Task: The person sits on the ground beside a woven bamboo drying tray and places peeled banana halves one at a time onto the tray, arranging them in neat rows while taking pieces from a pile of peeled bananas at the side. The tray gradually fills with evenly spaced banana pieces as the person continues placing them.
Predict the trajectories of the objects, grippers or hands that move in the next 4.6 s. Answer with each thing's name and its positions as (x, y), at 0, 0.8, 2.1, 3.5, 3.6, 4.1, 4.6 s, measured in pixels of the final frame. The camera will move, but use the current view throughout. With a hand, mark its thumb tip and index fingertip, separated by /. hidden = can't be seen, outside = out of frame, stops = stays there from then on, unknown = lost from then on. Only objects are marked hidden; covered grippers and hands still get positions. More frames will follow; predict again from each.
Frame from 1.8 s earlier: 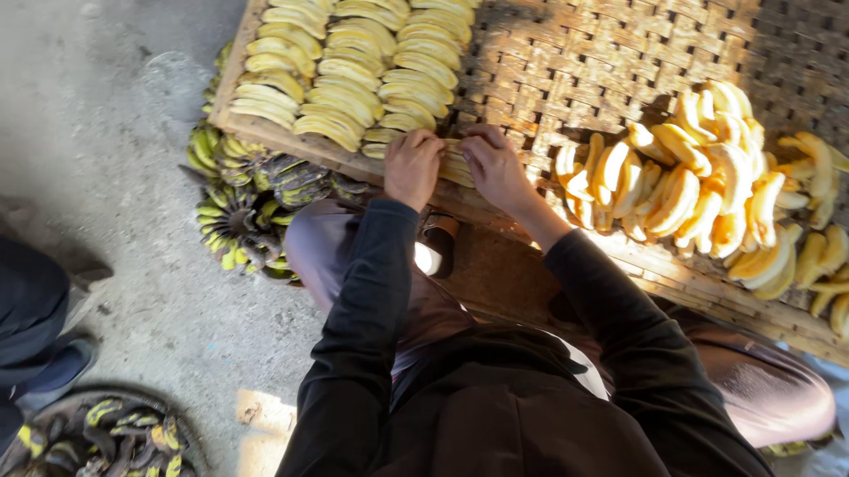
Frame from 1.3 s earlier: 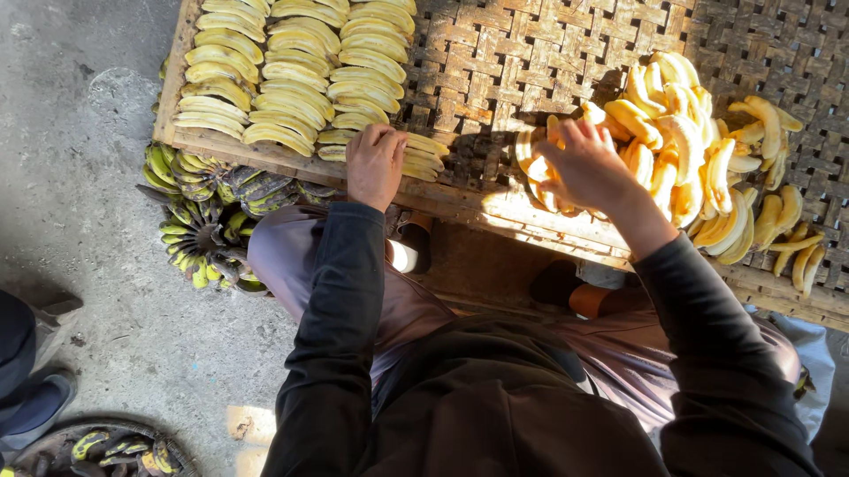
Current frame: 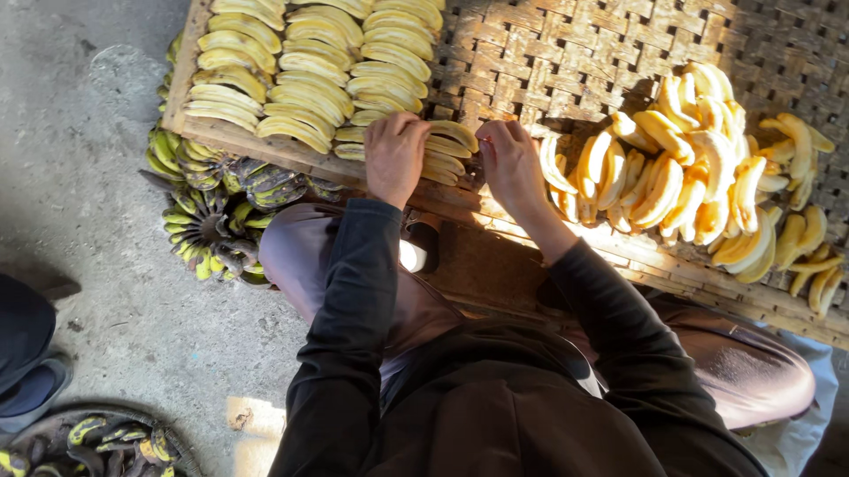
left hand: (427, 133)/(425, 127) (413, 121)/(414, 113) (465, 168)/(460, 143) (485, 169)/(481, 131) (483, 172)/(479, 133) (516, 191)/(517, 169) (630, 215)/(655, 200)
right hand: (484, 144)/(487, 138) (476, 113)/(477, 117) (461, 79)/(444, 65) (644, 167)/(664, 146) (635, 165)/(648, 151) (606, 184)/(631, 144) (690, 138)/(696, 123)

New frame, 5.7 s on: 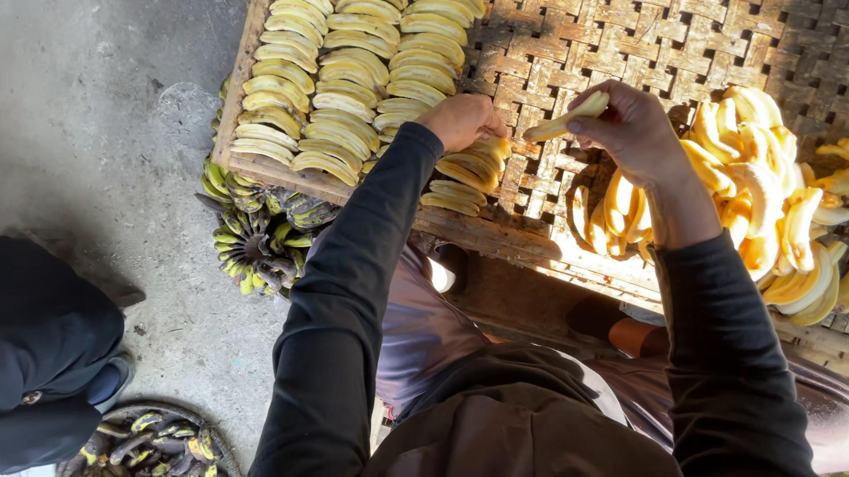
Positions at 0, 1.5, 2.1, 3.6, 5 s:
peeled banana half: (568, 119) (484, 121) stops
peeled banana half: hidden (580, 208) (515, 83) (490, 106) (490, 106)
left hand: (492, 137)/(507, 134) (606, 180)/(603, 163) (516, 101)/(518, 72) (489, 93)/(487, 75) (627, 189)/(619, 170)
right hand: (573, 122)/(572, 111) (653, 156)/(644, 145) (521, 95)/(540, 73) (554, 128)/(545, 110) (491, 48)/(487, 43)

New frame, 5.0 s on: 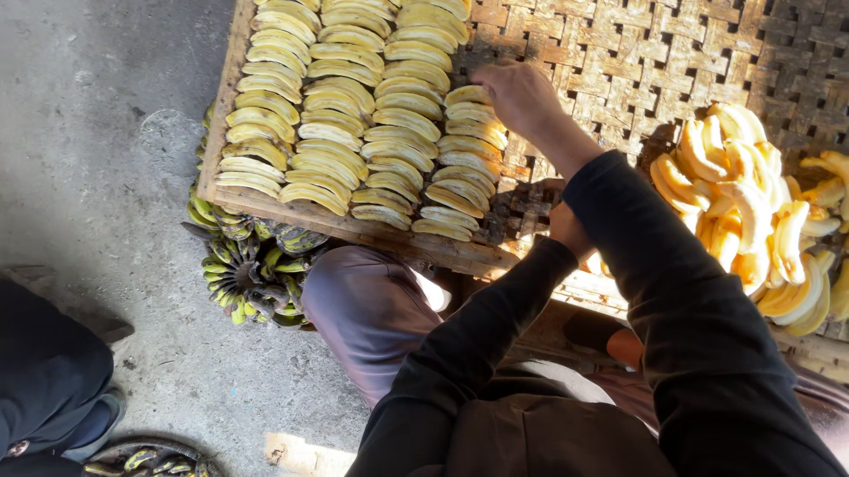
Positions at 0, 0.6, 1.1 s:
peeled banana half: hidden (558, 155) (507, 80)
left hand: (619, 209)/(609, 189) (566, 148)/(559, 131) (506, 86)/(512, 63)
right hand: (476, 76)/(472, 72) (576, 127)/(560, 113) (502, 87)/(517, 73)

